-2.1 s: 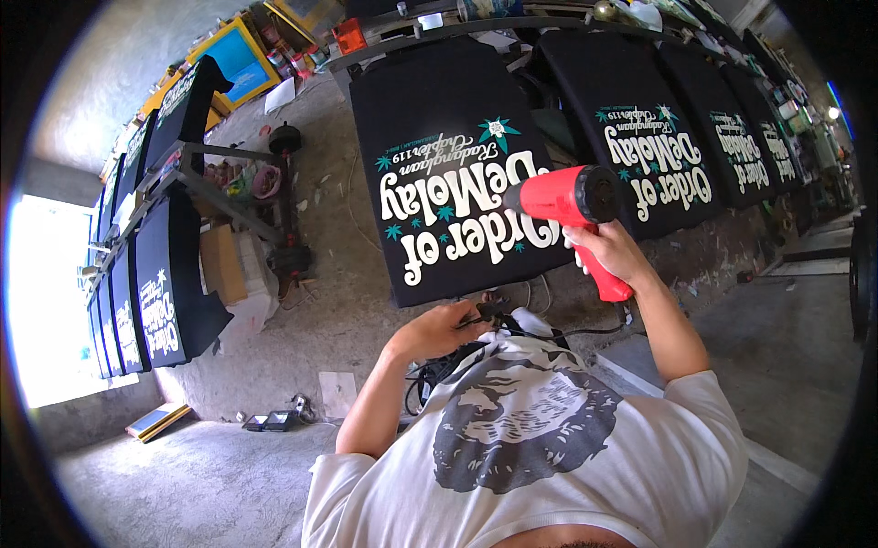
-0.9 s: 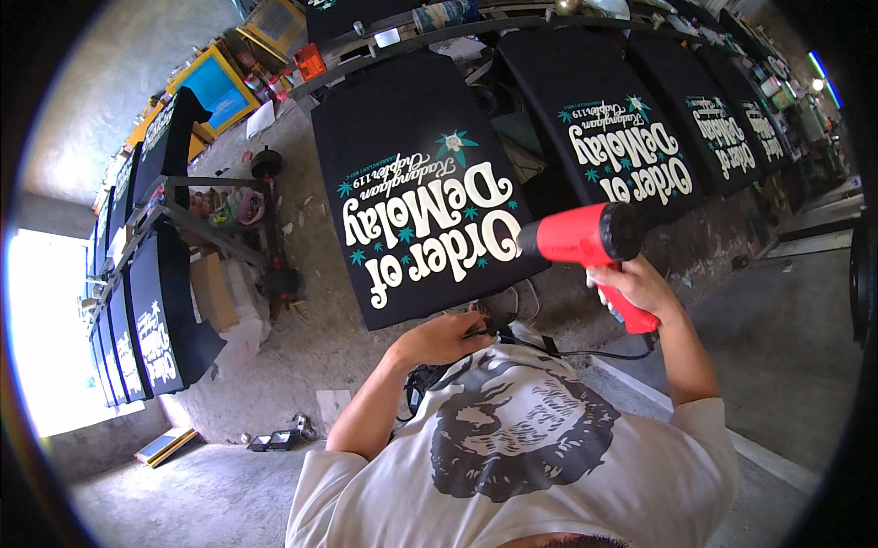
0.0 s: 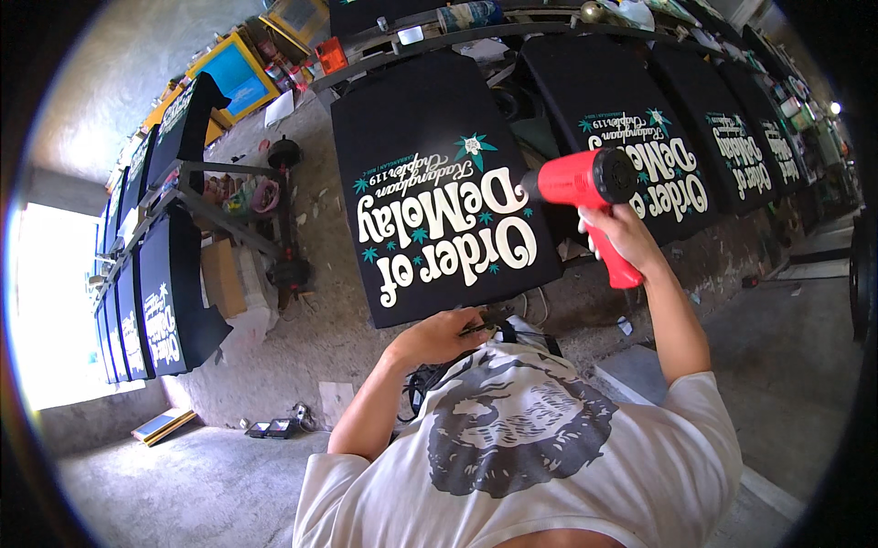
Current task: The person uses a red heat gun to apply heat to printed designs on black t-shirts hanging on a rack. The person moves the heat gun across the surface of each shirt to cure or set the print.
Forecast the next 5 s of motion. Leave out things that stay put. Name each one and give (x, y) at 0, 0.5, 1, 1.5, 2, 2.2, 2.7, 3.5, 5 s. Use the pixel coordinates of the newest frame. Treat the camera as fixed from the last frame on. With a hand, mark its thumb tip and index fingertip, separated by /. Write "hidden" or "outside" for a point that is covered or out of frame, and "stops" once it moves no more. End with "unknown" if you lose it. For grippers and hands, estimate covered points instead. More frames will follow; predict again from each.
red heat gun: (582, 185) (570, 199) (562, 145) (531, 176) (515, 162) (485, 193) (455, 167) (378, 191) (489, 154)
black power cord with beige extension socket: (491, 326) (491, 321) (490, 315) (473, 327) (450, 330) (438, 330) (408, 331) (360, 342) (423, 325)
left hand: (491, 338)/(478, 331) (488, 332)/(476, 326) (490, 330)/(476, 325) (474, 336)/(460, 331) (450, 340)/(439, 336) (436, 341)/(425, 337) (403, 344)/(395, 339) (353, 358)/(353, 348) (417, 340)/(411, 335)
right hand: (582, 212)/(580, 211) (582, 224)/(579, 224) (564, 172)/(559, 173) (545, 198)/(542, 198) (519, 191)/(522, 188) (499, 218)/(496, 210) (455, 202)/(459, 193) (381, 219)/(391, 217) (497, 177)/(500, 176)

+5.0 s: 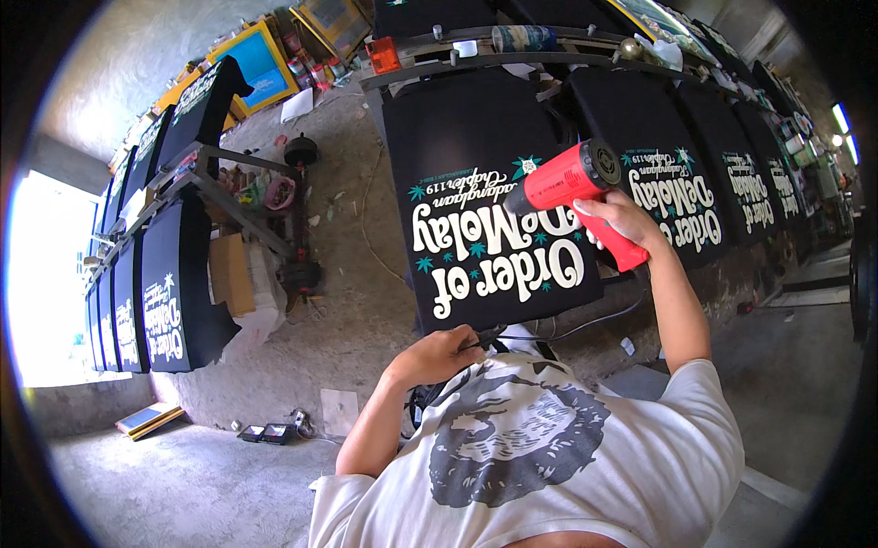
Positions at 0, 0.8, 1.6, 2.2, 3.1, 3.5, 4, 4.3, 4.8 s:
red heat gun: (568, 181) (590, 140) (544, 165) (513, 157) (470, 161) (494, 177) (538, 166) (560, 172) (544, 169)
black power cord with beige extension socket: (487, 337) (524, 318) (514, 325) (490, 334) (465, 339) (465, 337) (473, 337) (475, 338) (486, 339)
left hand: (484, 352)/(471, 347) (519, 337)/(508, 330) (512, 341)/(499, 337) (486, 353)/(476, 346) (461, 358)/(452, 349) (464, 356)/(452, 348) (468, 355)/(456, 347) (471, 355)/(463, 346) (483, 354)/(471, 346)
right hand: (577, 204)/(572, 201) (591, 159)/(586, 164) (553, 186)/(545, 182) (522, 180)/(521, 179) (473, 186)/(475, 188) (498, 197)/(500, 202) (534, 192)/(536, 194) (560, 194)/(560, 203) (545, 190)/(544, 196)

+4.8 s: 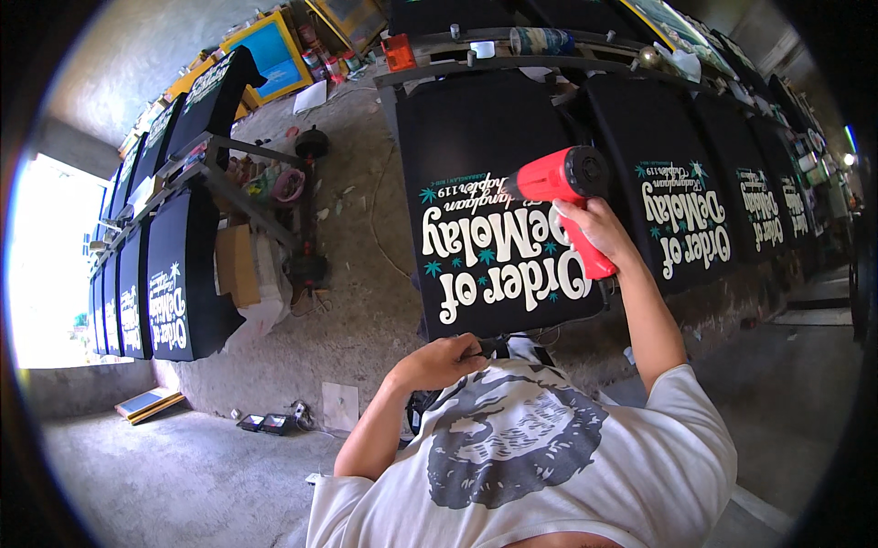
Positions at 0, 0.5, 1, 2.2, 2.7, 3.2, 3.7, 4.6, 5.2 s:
red heat gun: (557, 181) (525, 159) (476, 194) (507, 299) (567, 260) (586, 268) (615, 299) (609, 217) (468, 225)
black power cord with beige extension socket: (490, 348) (487, 343) (470, 355) (440, 379) (488, 374) (530, 367) (549, 371) (541, 355) (413, 375)
left hand: (485, 363)/(474, 355) (485, 362)/(470, 355) (469, 374)/(456, 366) (433, 396)/(425, 382) (481, 392)/(471, 379) (527, 386)/(512, 373) (547, 384)/(530, 373) (537, 374)/(525, 365) (414, 394)/(407, 387)
right hand: (557, 202)/(555, 208) (521, 183)/(526, 189) (487, 217)/(489, 218) (511, 334)/(511, 317) (568, 297)/(564, 286) (589, 303)/(583, 291) (624, 331)/(618, 325) (610, 241)/(602, 242) (471, 253)/(472, 250)

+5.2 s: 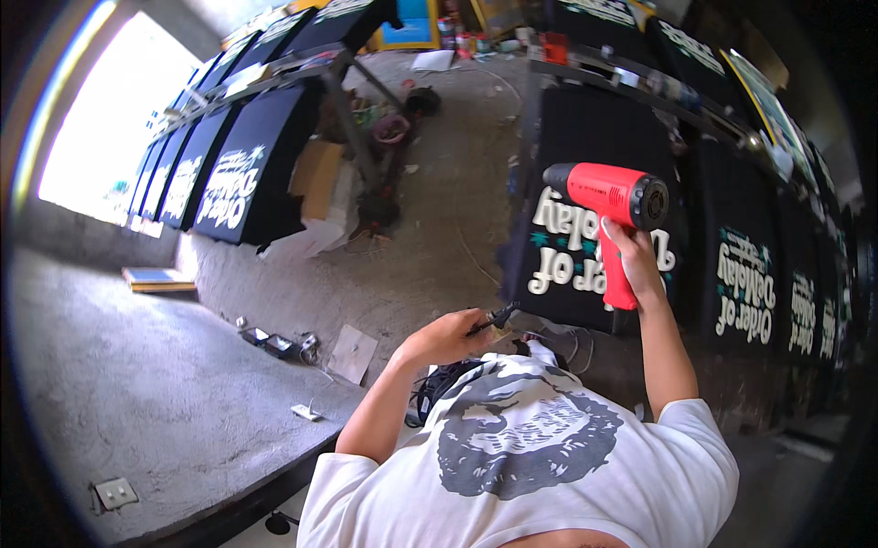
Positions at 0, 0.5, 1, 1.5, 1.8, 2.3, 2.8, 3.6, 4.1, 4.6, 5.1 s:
red heat gun: (609, 196) (317, 176) (235, 175) (205, 186) (203, 166) (185, 185) (170, 199) (178, 183) (190, 197) (197, 207) (199, 208)
black power cord with beige extension socket: (497, 319) (268, 309) (225, 298) (193, 257) (182, 245) (168, 237) (158, 249) (166, 245) (178, 241) (187, 240) (189, 241)
left hand: (492, 337)/(482, 331) (266, 319)/(269, 324) (217, 306)/(222, 311) (187, 261)/(190, 267) (176, 246)/(180, 252) (163, 237)/(166, 240) (153, 250)/(158, 250) (161, 247)/(167, 245) (173, 243)/(179, 242) (181, 242)/(186, 240) (182, 244)/(188, 242)
right hand: (607, 219)/(601, 220) (319, 194)/(331, 190) (236, 188)/(249, 186) (202, 188)/(215, 185) (200, 173)/(212, 172) (179, 192)/(191, 190) (165, 210)/(174, 209) (171, 200)/(181, 199) (181, 210)/(193, 210) (187, 224)/(198, 226) (188, 224)/(201, 225)

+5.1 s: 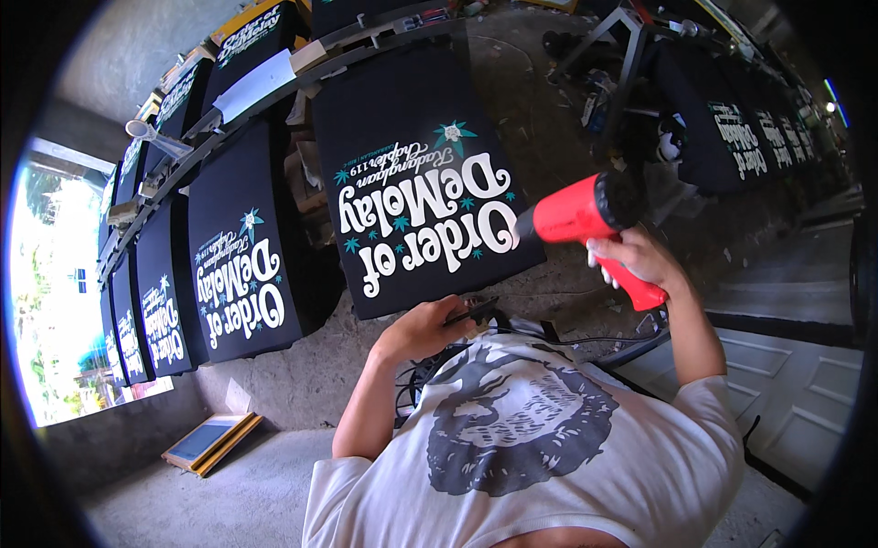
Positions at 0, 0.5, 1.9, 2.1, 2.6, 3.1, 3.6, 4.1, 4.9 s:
red heat gun: (579, 214) (538, 205) (497, 175) (500, 132) (436, 179) (390, 181) (358, 163) (364, 136) (388, 136)
black power cord with beige extension socket: (480, 312) (482, 307) (469, 302) (461, 305) (423, 327) (381, 342) (373, 346) (370, 344) (398, 332)
left hand: (472, 325)/(461, 319) (478, 320)/(463, 314) (467, 317)/(450, 311) (460, 320)/(445, 314) (419, 343)/(407, 335) (379, 356)/(371, 348) (366, 360)/(364, 350) (364, 360)/(362, 349) (393, 348)/(386, 337)
right hand: (591, 246)/(586, 243) (559, 229)/(554, 225) (524, 190)/(516, 189) (511, 171)/(508, 169) (459, 196)/(455, 189) (404, 211)/(408, 205) (365, 191)/(377, 192) (366, 164)/(380, 167) (397, 148)/(411, 153)

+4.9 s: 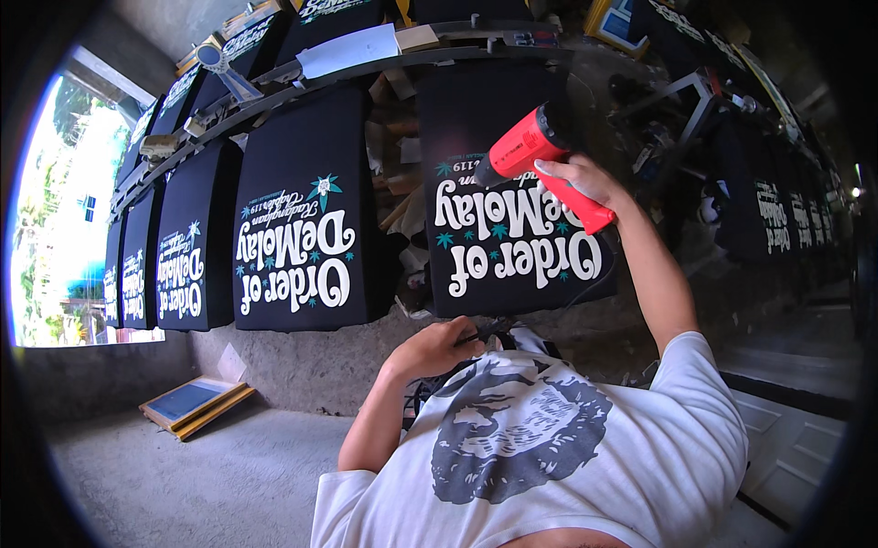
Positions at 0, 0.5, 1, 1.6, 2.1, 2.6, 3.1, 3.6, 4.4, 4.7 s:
red heat gun: (527, 147) (565, 130) (584, 154) (623, 143) (618, 141) (604, 214) (561, 263) (525, 247) (525, 280) (554, 270)
black power cord with beige extension socket: (487, 332) (515, 324) (531, 323) (546, 321) (543, 325) (534, 328) (499, 338) (463, 349) stops
left hand: (483, 346)/(470, 335) (511, 337)/(496, 327) (528, 337)/(512, 327) (544, 335)/(527, 326) (541, 339)/(523, 329) (533, 343)/(517, 331) (497, 353)/(482, 343) (458, 364)/(447, 355) (447, 375)/(437, 365) (453, 374)/(444, 363)
right hand: (538, 161)/(540, 168) (566, 154)/(564, 161) (599, 170)/(592, 172) (627, 161)/(621, 166) (621, 160)/(613, 166) (625, 232)/(614, 233) (573, 296)/(564, 287) (518, 288)/(519, 277) (526, 317)/(526, 305) (546, 310)/(545, 299)

